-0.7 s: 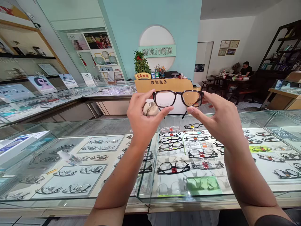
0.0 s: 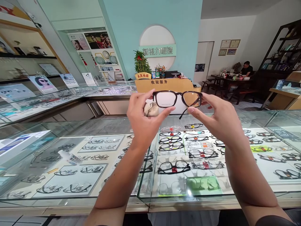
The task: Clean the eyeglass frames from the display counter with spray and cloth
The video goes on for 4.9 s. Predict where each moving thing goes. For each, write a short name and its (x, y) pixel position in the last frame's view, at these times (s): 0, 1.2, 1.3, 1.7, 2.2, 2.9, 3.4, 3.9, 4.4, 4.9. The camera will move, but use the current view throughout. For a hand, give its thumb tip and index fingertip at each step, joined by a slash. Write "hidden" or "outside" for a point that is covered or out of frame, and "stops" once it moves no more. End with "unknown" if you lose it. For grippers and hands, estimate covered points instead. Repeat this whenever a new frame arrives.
dark-framed eyeglasses: (178, 99) (178, 99) (178, 98) (177, 97) (177, 96) (174, 97) (171, 94) (175, 97) (174, 96) (174, 98)
wadded beige cleaning cloth: (151, 109) (154, 111) (153, 109) (151, 107) (150, 106) (149, 109) (150, 106) (156, 113) (150, 107) (148, 109)
left hand: (174, 107)/(157, 91) (177, 108)/(159, 93) (175, 107)/(159, 93) (171, 105)/(158, 92) (170, 106)/(159, 94) (172, 106)/(153, 90) (168, 104)/(149, 85) (173, 109)/(152, 90) (169, 106)/(150, 85) (168, 107)/(148, 85)
right hand: (188, 108)/(192, 103) (188, 107)/(189, 103) (188, 107)/(191, 101) (189, 107)/(193, 93) (190, 105)/(194, 89) (189, 106)/(184, 95) (186, 104)/(192, 80) (193, 97)/(189, 84) (201, 92)/(195, 88) (204, 95)/(197, 90)

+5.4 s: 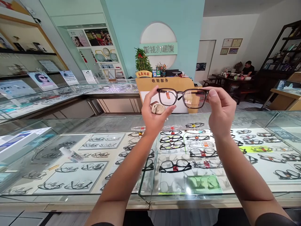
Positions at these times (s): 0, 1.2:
dark-framed eyeglasses: (182, 97) (186, 105)
wadded beige cleaning cloth: (158, 109) (168, 113)
left hand: (176, 108)/(159, 87) (184, 114)/(176, 93)
right hand: (210, 91)/(201, 93) (189, 107)/(188, 110)

